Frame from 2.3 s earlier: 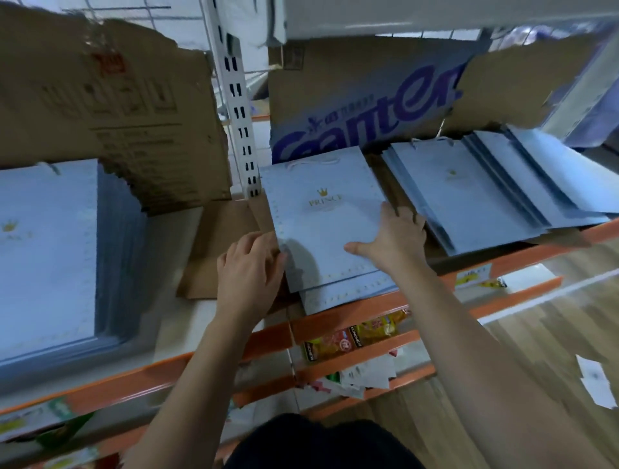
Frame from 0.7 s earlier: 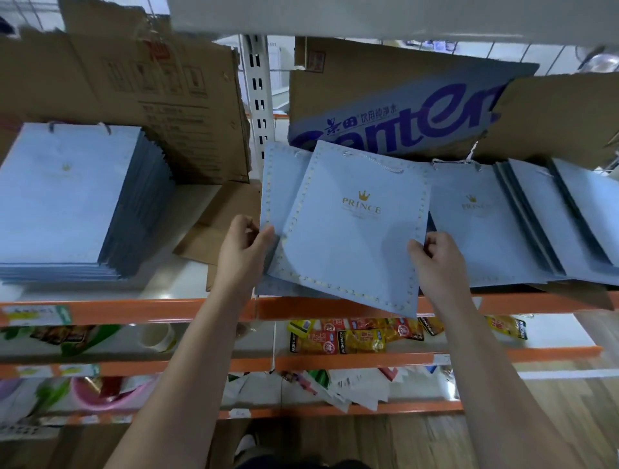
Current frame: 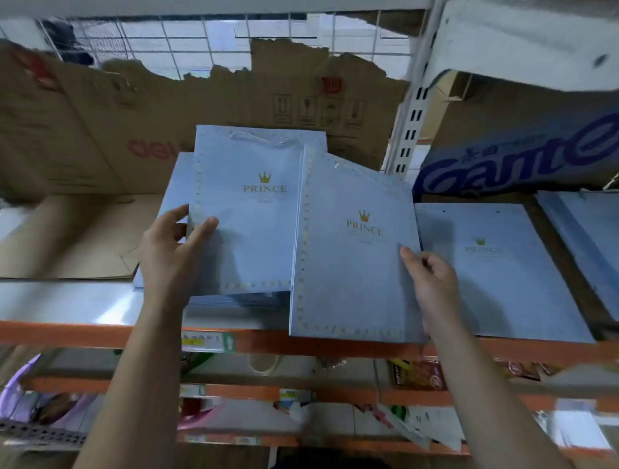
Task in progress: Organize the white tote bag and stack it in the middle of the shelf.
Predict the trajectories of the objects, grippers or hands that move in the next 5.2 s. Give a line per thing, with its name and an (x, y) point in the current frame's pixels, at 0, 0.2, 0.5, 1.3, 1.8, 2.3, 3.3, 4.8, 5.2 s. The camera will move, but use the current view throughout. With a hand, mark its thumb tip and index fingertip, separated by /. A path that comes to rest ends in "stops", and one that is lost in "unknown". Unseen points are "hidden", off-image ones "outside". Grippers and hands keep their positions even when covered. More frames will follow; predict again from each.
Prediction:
pale blue PRINCE tote bag: (358, 248) (326, 252) (310, 258) (221, 207) (222, 215) stops
pale blue PRINCE tote bag: (253, 208) (223, 213) (213, 217) (214, 281) hidden hidden hidden hidden hidden
pale blue PRINCE tote bag without handles: (498, 269) (498, 269) (498, 269) (498, 269) (498, 269) (498, 269) (479, 269) outside outside
left hand: (213, 217)/(199, 204) (193, 218)/(166, 204) (182, 221)/(158, 211) (112, 250)/(139, 247) (127, 263)/(152, 256) (198, 254)/(191, 233) (440, 275)/(420, 266) (532, 265)/(509, 257) (611, 275)/(597, 267)
right hand: (404, 246)/(402, 262) (371, 249)/(372, 261) (354, 258)/(357, 264) (266, 210)/(270, 200) (263, 221)/(283, 216) (319, 228)/(324, 232) (509, 288)/(559, 268) outside outside

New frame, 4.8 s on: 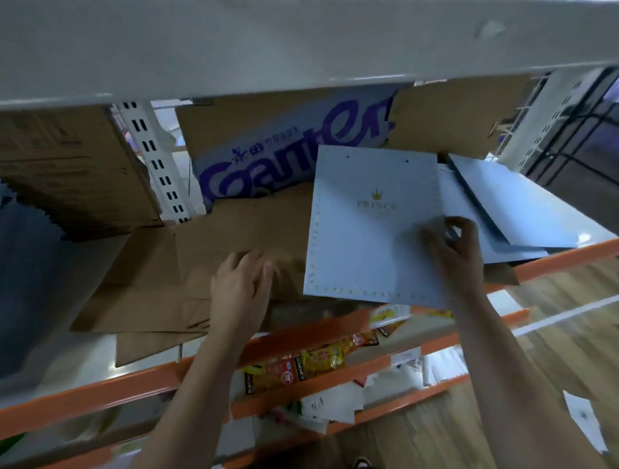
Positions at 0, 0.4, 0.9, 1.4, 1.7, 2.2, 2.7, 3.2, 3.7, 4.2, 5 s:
pale blue PRINCE tote bag without handles: (377, 224) (420, 234) (413, 230) (313, 245) (207, 254) (50, 298) outside outside outside outside outside
pale blue PRINCE tote bag: (339, 234) (339, 234) (335, 225) (217, 248) (67, 257) outside outside outside hidden hidden hidden
pale blue PRINCE tote bag: (360, 223) (360, 223) (349, 196) (413, 250) (355, 258) stops
left hand: (266, 262)/(262, 256) (343, 254)/(338, 247) (327, 228)/(328, 236) (190, 262)/(183, 258) (5, 289)/(3, 282) outside outside outside outside outside outside
right hand: (429, 229)/(443, 220) (465, 230)/(471, 221) (459, 226)/(461, 217) (361, 228)/(364, 219) (255, 246)/(264, 238) (111, 285)/(133, 272) (73, 297)/(86, 277) outside/(5, 244) outside outside outside

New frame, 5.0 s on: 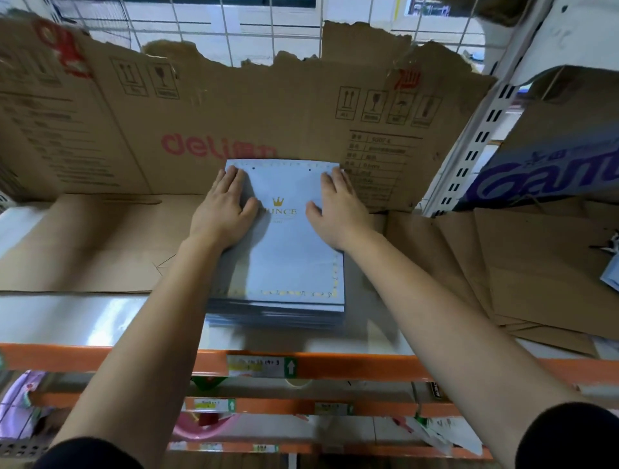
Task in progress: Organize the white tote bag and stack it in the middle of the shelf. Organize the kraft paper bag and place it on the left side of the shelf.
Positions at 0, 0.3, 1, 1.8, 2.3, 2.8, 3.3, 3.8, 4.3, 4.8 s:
brown kraft paper bag: (421, 256) (421, 256) (421, 256) (421, 256) (435, 269) (455, 267) (432, 258) (441, 237) (561, 277) (546, 281)
brown kraft paper bag: (470, 336) (470, 336) (470, 336) (470, 336) (470, 336) (470, 336) (470, 336) (470, 336) (470, 336) (467, 269)
left hand: (253, 196)/(239, 166) (256, 198)/(241, 169) (245, 208)/(222, 178) (411, 254)/(393, 222) (425, 271)/(399, 259) (415, 261)/(407, 252) (365, 262)/(347, 246) (353, 255)/(343, 246) (437, 279)/(408, 257) (443, 263)/(426, 252)
right hand: (310, 198)/(328, 171) (311, 201)/(328, 177) (312, 235)/(328, 198) (443, 266)/(436, 250) (548, 286)/(535, 273) (551, 285)/(537, 271) (535, 276)/(521, 264) (531, 249)/(524, 236) outside outside

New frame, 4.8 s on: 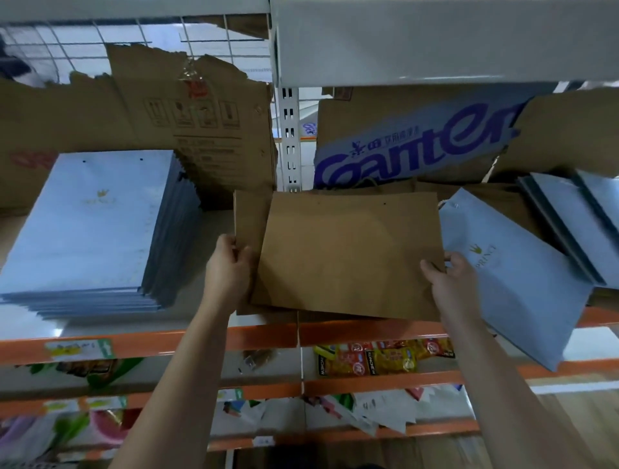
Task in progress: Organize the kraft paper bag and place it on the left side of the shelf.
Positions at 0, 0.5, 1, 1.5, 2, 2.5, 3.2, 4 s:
brown kraft paper bag: (350, 254) (280, 240) (143, 250) (56, 202) outside outside outside outside
brown kraft paper bag: (251, 247) (126, 255) outside outside outside outside outside hidden
left hand: (247, 244)/(240, 237) (82, 261)/(75, 253) outside outside outside outside outside outside
right hand: (419, 257)/(424, 254) (360, 238)/(362, 232) (232, 259)/(239, 254) (146, 200)/(152, 196) (26, 192)/(30, 189) outside outside/(1, 225) outside/(30, 237)

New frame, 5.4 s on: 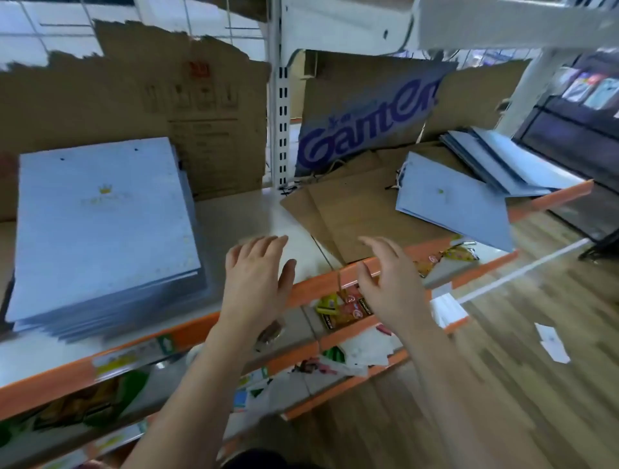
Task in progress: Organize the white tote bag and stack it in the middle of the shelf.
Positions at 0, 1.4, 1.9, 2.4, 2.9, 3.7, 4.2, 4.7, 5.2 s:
pale blue PRINCE tote bag: (455, 200) (455, 200) (455, 200) (455, 200) (454, 208) (409, 196) (326, 224) (230, 225) (142, 210)
brown kraft paper bag: (368, 208) (344, 215) (308, 202) (298, 199) (321, 209) (304, 188) (189, 206) (42, 207) outside
left hand: (292, 259)/(284, 239) (307, 207)/(296, 212) (267, 209)/(257, 211) (252, 213)/(242, 213) (272, 215)/(264, 215) (245, 210)/(236, 210) (55, 238)/(48, 234) outside outside
right hand: (360, 262)/(358, 237) (411, 205)/(401, 194) (405, 200)/(397, 189) (402, 188)/(395, 177) (427, 188)/(437, 177) (424, 158)/(423, 162) (346, 180)/(345, 190) (262, 180)/(270, 174) (190, 180)/(185, 167)

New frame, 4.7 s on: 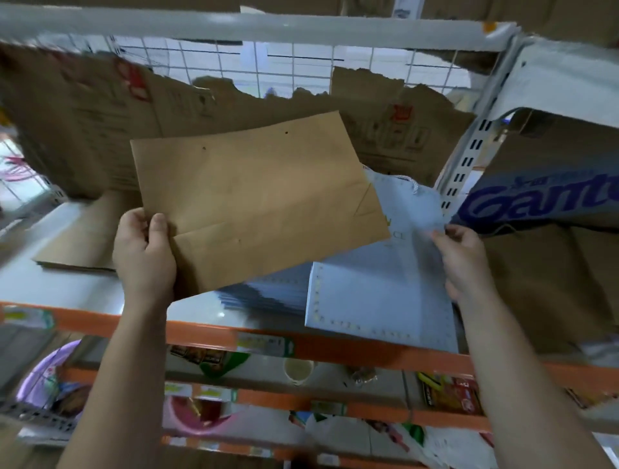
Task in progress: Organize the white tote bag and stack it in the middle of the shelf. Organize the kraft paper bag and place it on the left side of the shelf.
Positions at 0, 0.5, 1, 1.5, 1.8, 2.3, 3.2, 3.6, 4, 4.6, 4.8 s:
pale blue PRINCE tote bag: (385, 263) (323, 227) (297, 229) (291, 225) (286, 225) stops
brown kraft paper bag: (256, 203) (220, 210) (199, 219) (190, 220) (177, 219) (149, 249) (199, 241) (197, 243) (187, 238) (187, 238) hidden
left hand: (155, 215)/(155, 210) (101, 202)/(106, 201) (77, 214)/(86, 216) (74, 221)/(82, 220) (47, 221)/(54, 222) (3, 232)/(14, 233) (104, 221)/(87, 217) (106, 221)/(96, 223) (124, 202)/(131, 192) (411, 259)/(412, 245) (489, 301)/(479, 283)
right hand: (430, 229)/(438, 225) (363, 210)/(365, 199) (321, 220)/(342, 197) (299, 220)/(337, 202) (283, 211)/(300, 192) (211, 231)/(216, 217) (211, 240)/(213, 229) (210, 241)/(213, 232) (222, 232)/(219, 219) (490, 316)/(487, 297) (588, 363)/(584, 342)

